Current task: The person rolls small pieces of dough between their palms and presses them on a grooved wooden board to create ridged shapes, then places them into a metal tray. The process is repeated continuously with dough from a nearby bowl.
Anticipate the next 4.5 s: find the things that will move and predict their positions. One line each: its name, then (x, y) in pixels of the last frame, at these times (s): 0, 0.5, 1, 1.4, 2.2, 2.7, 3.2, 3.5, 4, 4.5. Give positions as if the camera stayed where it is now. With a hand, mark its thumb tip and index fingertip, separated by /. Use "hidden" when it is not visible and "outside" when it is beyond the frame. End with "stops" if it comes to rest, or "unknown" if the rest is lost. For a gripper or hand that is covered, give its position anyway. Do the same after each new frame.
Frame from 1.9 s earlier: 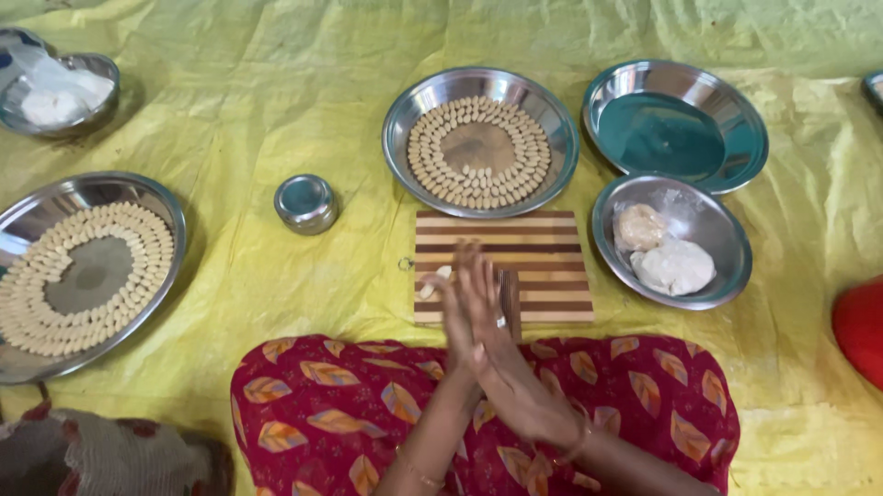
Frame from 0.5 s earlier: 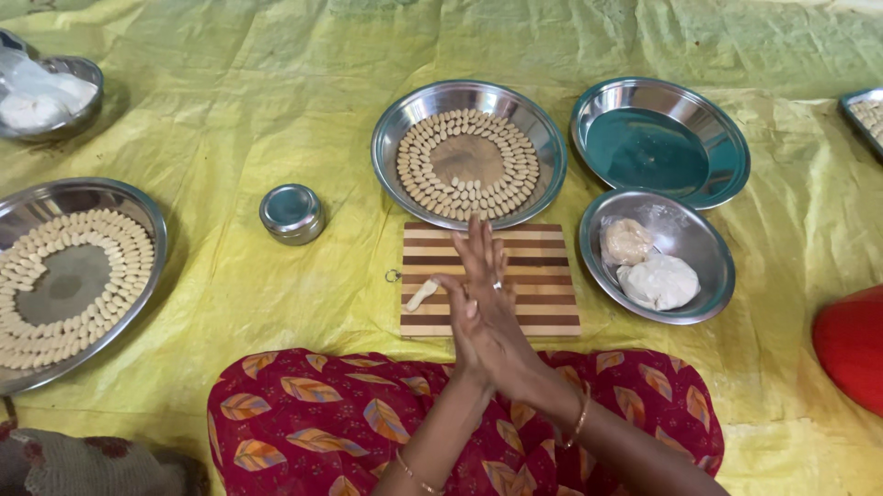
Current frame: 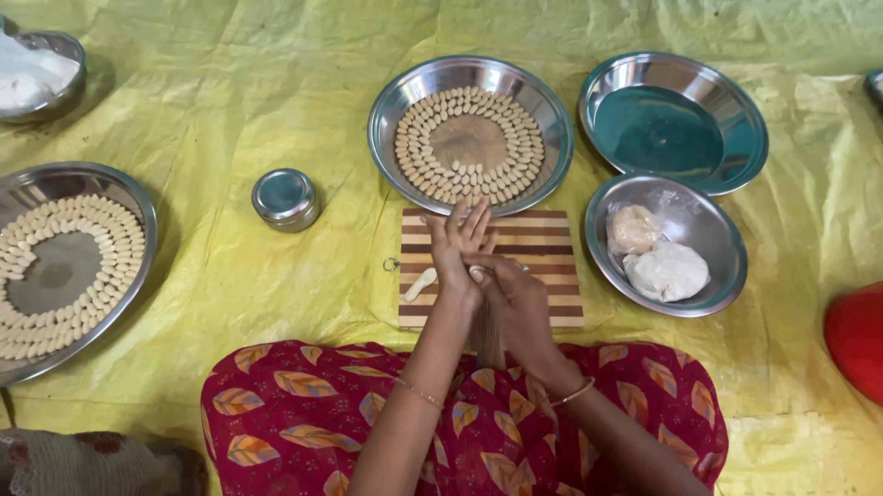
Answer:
grooved wooden board: (488, 331) (486, 318) (492, 298) (492, 304) (496, 323) (495, 299) stops
small dough piece: (477, 274) (516, 302) (500, 295) (497, 305) (499, 291) (492, 290) (517, 183) (506, 178) (504, 182) hidden
left hand: (428, 220)/(466, 208) (481, 365)/(478, 375) (487, 326)/(495, 333) (490, 332)/(498, 336) (495, 354)/(493, 366) (422, 269)/(430, 280) (381, 239)/(392, 242) stops
right hand: (481, 279)/(472, 263) (516, 306)/(515, 297) (502, 302)/(500, 292) (500, 312)/(504, 294) (501, 282)/(512, 281) (490, 292)/(500, 288) (525, 188)/(521, 183) (514, 180)/(508, 176) (512, 184)/(508, 181) (487, 177)/(479, 179)

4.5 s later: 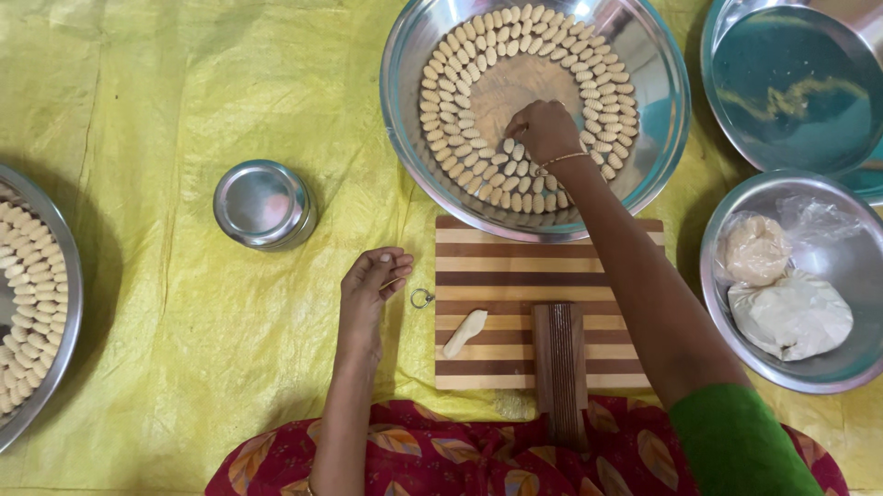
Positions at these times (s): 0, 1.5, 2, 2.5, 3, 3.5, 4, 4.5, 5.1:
dough strip: (465, 332) (497, 349) (501, 349) (460, 299) (450, 294) (451, 331) stops
small dough piece: hidden hidden hidden (558, 306) (536, 316) hidden hidden hidden hidden
left hand: (385, 255)/(401, 253) (498, 346)/(501, 336) (501, 347)/(502, 341) (466, 306)/(467, 299) (467, 299)/(457, 291) (552, 401)/(559, 340) outside/(519, 376) outside/(523, 375) outside/(536, 357)
right hand: (522, 134)/(509, 137) (498, 355)/(497, 339) (513, 361)/(518, 354) (558, 317)/(556, 299) (544, 327)/(543, 312) (552, 390)/(548, 331) outside/(580, 449) outside/(671, 465) outside/(703, 435)

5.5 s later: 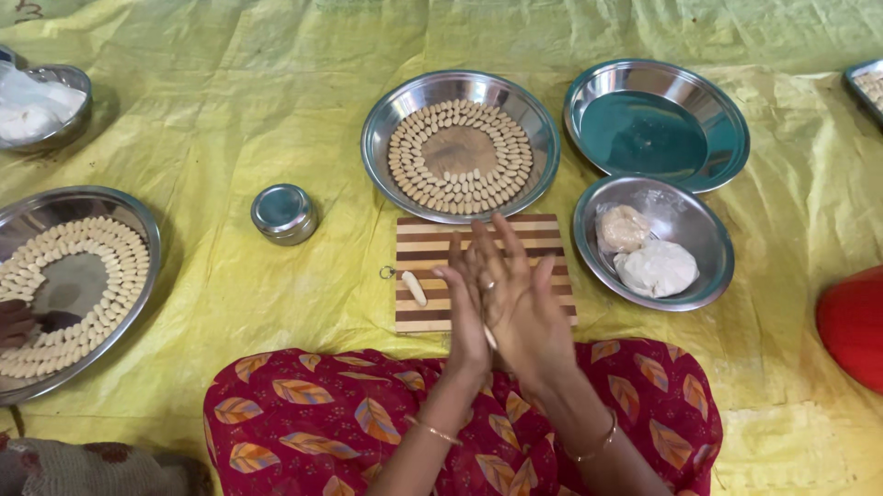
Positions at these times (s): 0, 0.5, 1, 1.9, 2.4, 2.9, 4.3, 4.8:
dough strip: (414, 288) (414, 288) (414, 288) (414, 288) (414, 288) (420, 288) (432, 300) (432, 300)
small dough piece: (490, 338) (465, 319) (469, 325) (471, 331) (400, 289) (400, 287) (457, 320) (513, 301)
left hand: (436, 272)/(455, 236) (422, 260)/(470, 244) (466, 328)/(473, 323) (467, 327)/(470, 331) (407, 291)/(408, 290) (403, 287)/(406, 283) (453, 317)/(453, 304) (498, 368)/(487, 373)
right hand: (555, 259)/(495, 221) (470, 322)/(469, 310) (477, 329)/(474, 317) (476, 329)/(475, 323) (463, 322)/(460, 317) (438, 307)/(436, 302) (461, 324)/(455, 312) (516, 312)/(513, 293)

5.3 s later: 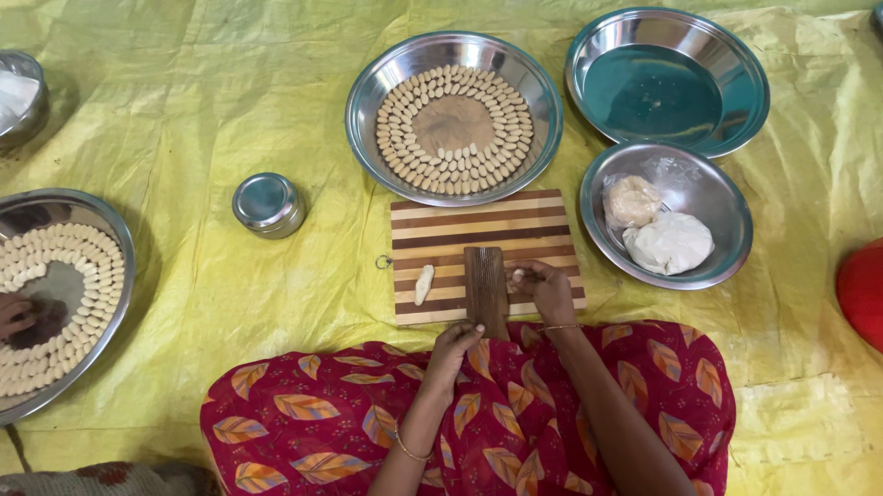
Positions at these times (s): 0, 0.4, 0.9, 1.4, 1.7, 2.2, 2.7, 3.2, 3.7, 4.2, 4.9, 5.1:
grooved wooden board: (486, 295) (488, 294) (489, 301) (494, 306) (498, 313) (486, 293) stops
small dough piece: (517, 274) (504, 275) (492, 287) (494, 274) (492, 274) (494, 281) (499, 277) (497, 273) (493, 266) (467, 190) (456, 167) (456, 167)
left hand: (481, 324)/(480, 337) (486, 324)/(482, 344) (489, 333)/(490, 348) (493, 342)/(494, 356) (499, 352)/(495, 371) (428, 289)/(435, 299) (344, 237)/(350, 235) (348, 228)/(356, 227) stops
right hand: (513, 277)/(510, 268) (497, 281)/(499, 272) (490, 297)/(501, 279) (496, 263)/(503, 257) (494, 260)/(501, 256) (497, 280)/(500, 273) (499, 280)/(511, 272) (502, 278)/(508, 270) (504, 269)/(506, 267) (485, 192)/(483, 192) (466, 169)/(460, 165) (466, 170)/(461, 165)

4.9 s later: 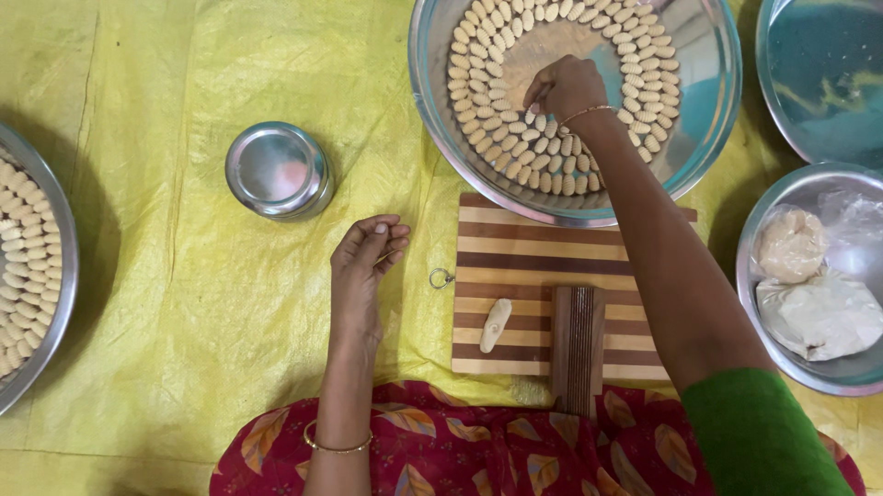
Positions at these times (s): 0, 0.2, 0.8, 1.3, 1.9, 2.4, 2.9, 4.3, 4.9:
dough strip: (495, 325) (495, 325) (495, 325) (495, 325) (495, 325) (489, 334) (520, 337) (492, 330) (485, 323)
small dough piece: (531, 113) (533, 115) (532, 115) (532, 112) (539, 126) (548, 144) stops
left hand: (382, 224)/(395, 220) (383, 225)/(396, 220) (382, 224)/(395, 221) (382, 223)/(395, 220) (379, 224)/(391, 219) (424, 247)/(430, 237) (512, 330)/(516, 316) (507, 319)/(503, 314) (514, 305)/(513, 270)
right hand: (536, 109)/(530, 102) (537, 111)/(532, 103) (549, 103)/(538, 98) (552, 102)/(535, 105) (538, 146)/(514, 133) (508, 324)/(496, 314) (520, 338)/(523, 328) (555, 299)/(549, 298) (544, 321)/(545, 312)

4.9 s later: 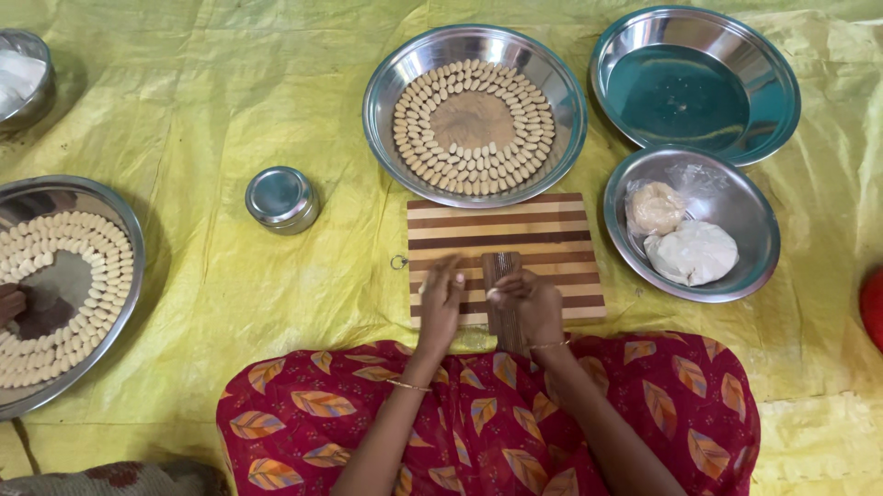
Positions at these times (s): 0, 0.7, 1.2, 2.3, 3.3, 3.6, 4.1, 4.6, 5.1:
dough strip: (445, 290) (429, 265) stops
small dough piece: (494, 293) hidden hidden (501, 328) (502, 275) (502, 273) (499, 262) (499, 258) (508, 255)
left hand: (465, 276)/(465, 256) (453, 339)/(480, 268) (458, 329)/(495, 244) (444, 260)/(525, 225) (505, 330)/(503, 347) (503, 330)/(500, 346) (500, 332)/(496, 350) (503, 342)/(491, 361) (356, 211)/(366, 212)
right hand: (494, 295)/(495, 288) (466, 348)/(459, 269) (546, 372)/(524, 251) (518, 296)/(513, 240) (502, 283)/(506, 270) (502, 280)/(509, 264) (509, 243)/(514, 236) (500, 254)/(514, 249) (506, 251)/(518, 247)

